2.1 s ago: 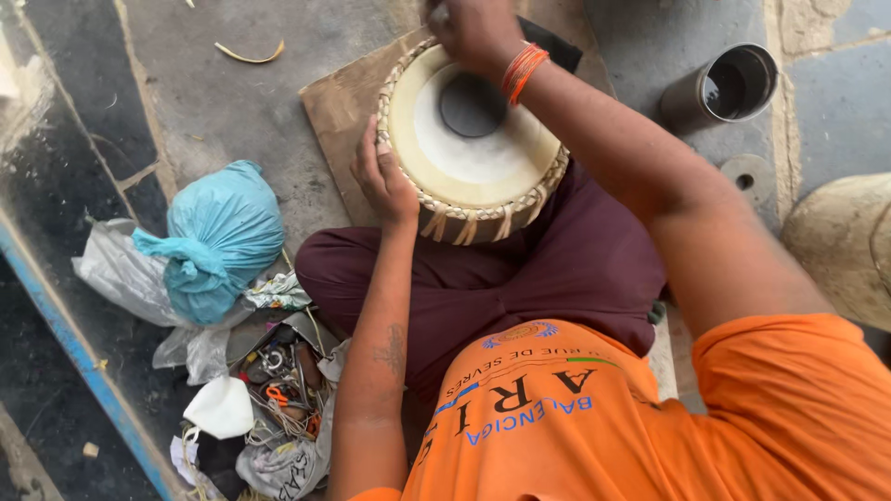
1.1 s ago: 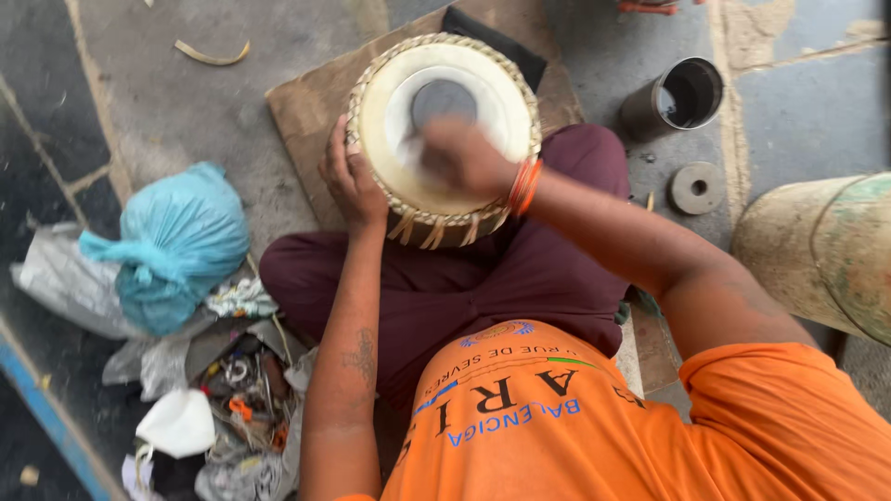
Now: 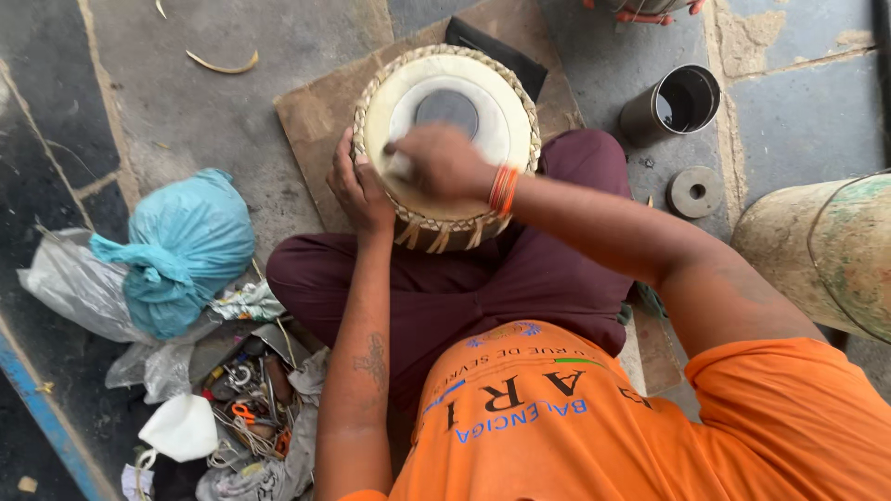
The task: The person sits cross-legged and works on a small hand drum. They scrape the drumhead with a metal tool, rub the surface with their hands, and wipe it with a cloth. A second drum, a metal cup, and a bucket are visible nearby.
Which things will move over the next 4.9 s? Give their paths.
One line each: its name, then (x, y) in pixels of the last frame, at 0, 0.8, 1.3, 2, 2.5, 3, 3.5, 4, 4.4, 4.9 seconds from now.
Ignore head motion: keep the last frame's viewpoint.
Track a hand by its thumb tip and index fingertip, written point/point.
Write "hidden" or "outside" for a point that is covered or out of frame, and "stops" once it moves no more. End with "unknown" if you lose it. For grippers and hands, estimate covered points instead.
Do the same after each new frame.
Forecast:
small hand drum with cream head and black centre: (445, 143) (429, 153) (409, 157) (404, 162) (410, 154) (414, 159) (407, 150) (401, 159) (409, 164) (408, 164)
left hand: (363, 162)/(349, 133) (355, 174)/(339, 149) (349, 189)/(319, 163) (382, 135)/(388, 114) (363, 86)/(353, 92) (384, 98)/(373, 104) (420, 141)/(419, 140) (373, 99)/(369, 110) (371, 101)/(363, 105) (373, 113)/(359, 104)
right hand: (401, 162)/(403, 148) (394, 162)/(386, 145) (378, 174)/(360, 157) (453, 159)/(466, 118) (464, 143)/(470, 117) (466, 122)/(470, 108) (476, 142)/(469, 123) (466, 157)/(471, 120) (479, 154)/(475, 122) (478, 144)/(473, 108)

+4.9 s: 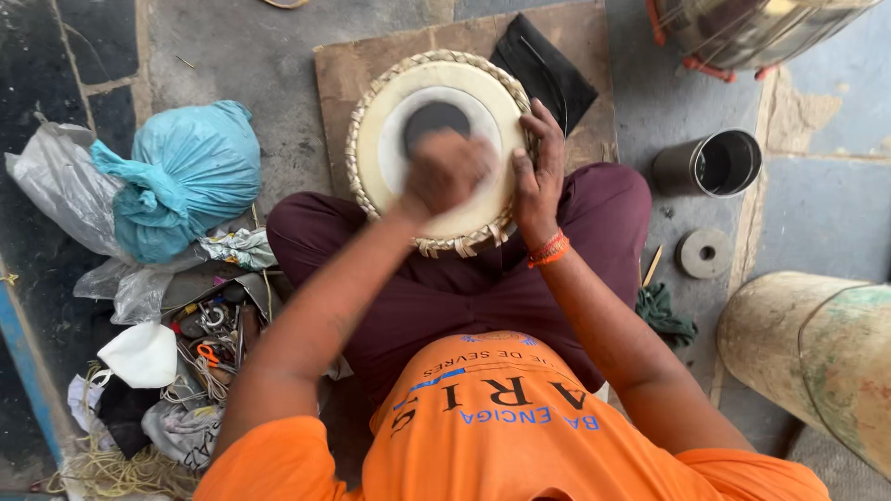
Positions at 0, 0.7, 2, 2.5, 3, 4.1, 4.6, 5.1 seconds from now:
left hand: (417, 87)/(404, 74) (422, 90)/(419, 87) (417, 41)/(406, 42) (482, 60)/(484, 51) (462, 25)/(451, 33) (467, 29)/(460, 26) (464, 64)/(457, 48) (439, 63)/(437, 43)
right hand: (516, 149)/(522, 113) (506, 144)/(508, 109) (505, 137)/(500, 102) (517, 129)/(524, 89) (516, 132)/(516, 93) (522, 135)/(520, 99) (529, 134)/(524, 99) (531, 140)/(524, 108)

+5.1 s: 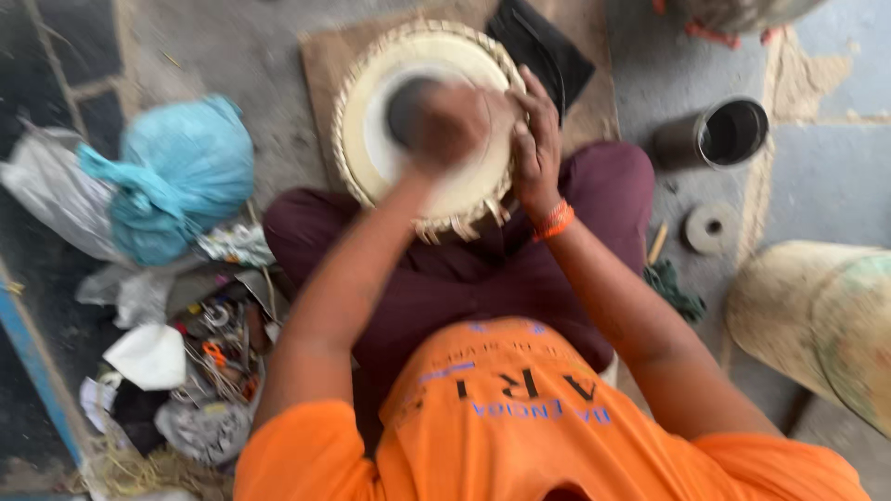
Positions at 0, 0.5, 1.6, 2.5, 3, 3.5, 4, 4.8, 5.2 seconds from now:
left hand: (426, 54)/(422, 33) (402, 66)/(396, 53) (406, 82)/(395, 70) (463, 94)/(454, 99) (413, 56)/(404, 63) (398, 57)/(387, 65) (455, 103)/(445, 101) (491, 104)/(472, 94) (429, 55)/(431, 43)
right hand: (521, 129)/(513, 96) (522, 127)/(512, 95) (510, 120)/(501, 91) (521, 121)/(512, 88) (508, 126)/(501, 94) (507, 126)/(499, 95) (509, 122)/(498, 91) (509, 119)/(500, 89) (487, 128)/(492, 85)

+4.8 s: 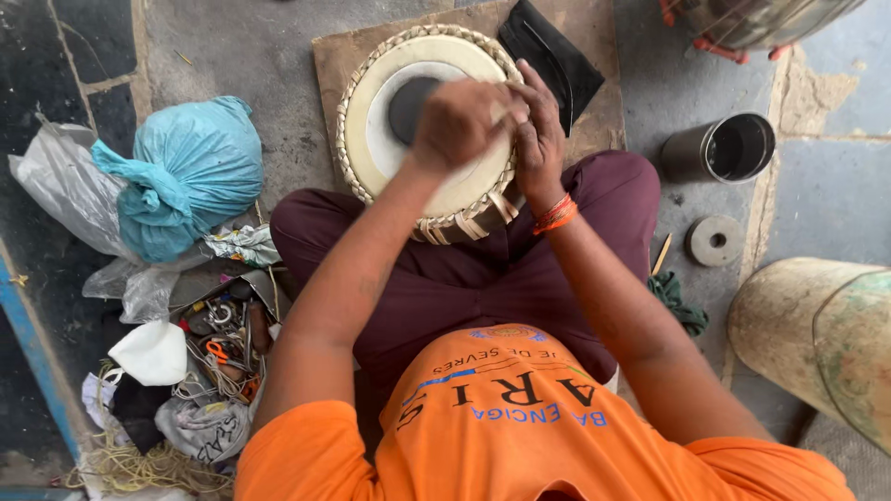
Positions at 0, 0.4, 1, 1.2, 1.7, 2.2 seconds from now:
small hand drum with cream head and black centre: (430, 134) (430, 121) (433, 115) (429, 115) (424, 115) (432, 120)
left hand: (504, 102)/(485, 91) (444, 51)/(446, 39) (484, 23)/(471, 30) (470, 5)/(461, 17) (454, 27)/(465, 29) (503, 55)/(491, 50)
right hand: (521, 116)/(513, 86) (499, 125)/(506, 82) stops

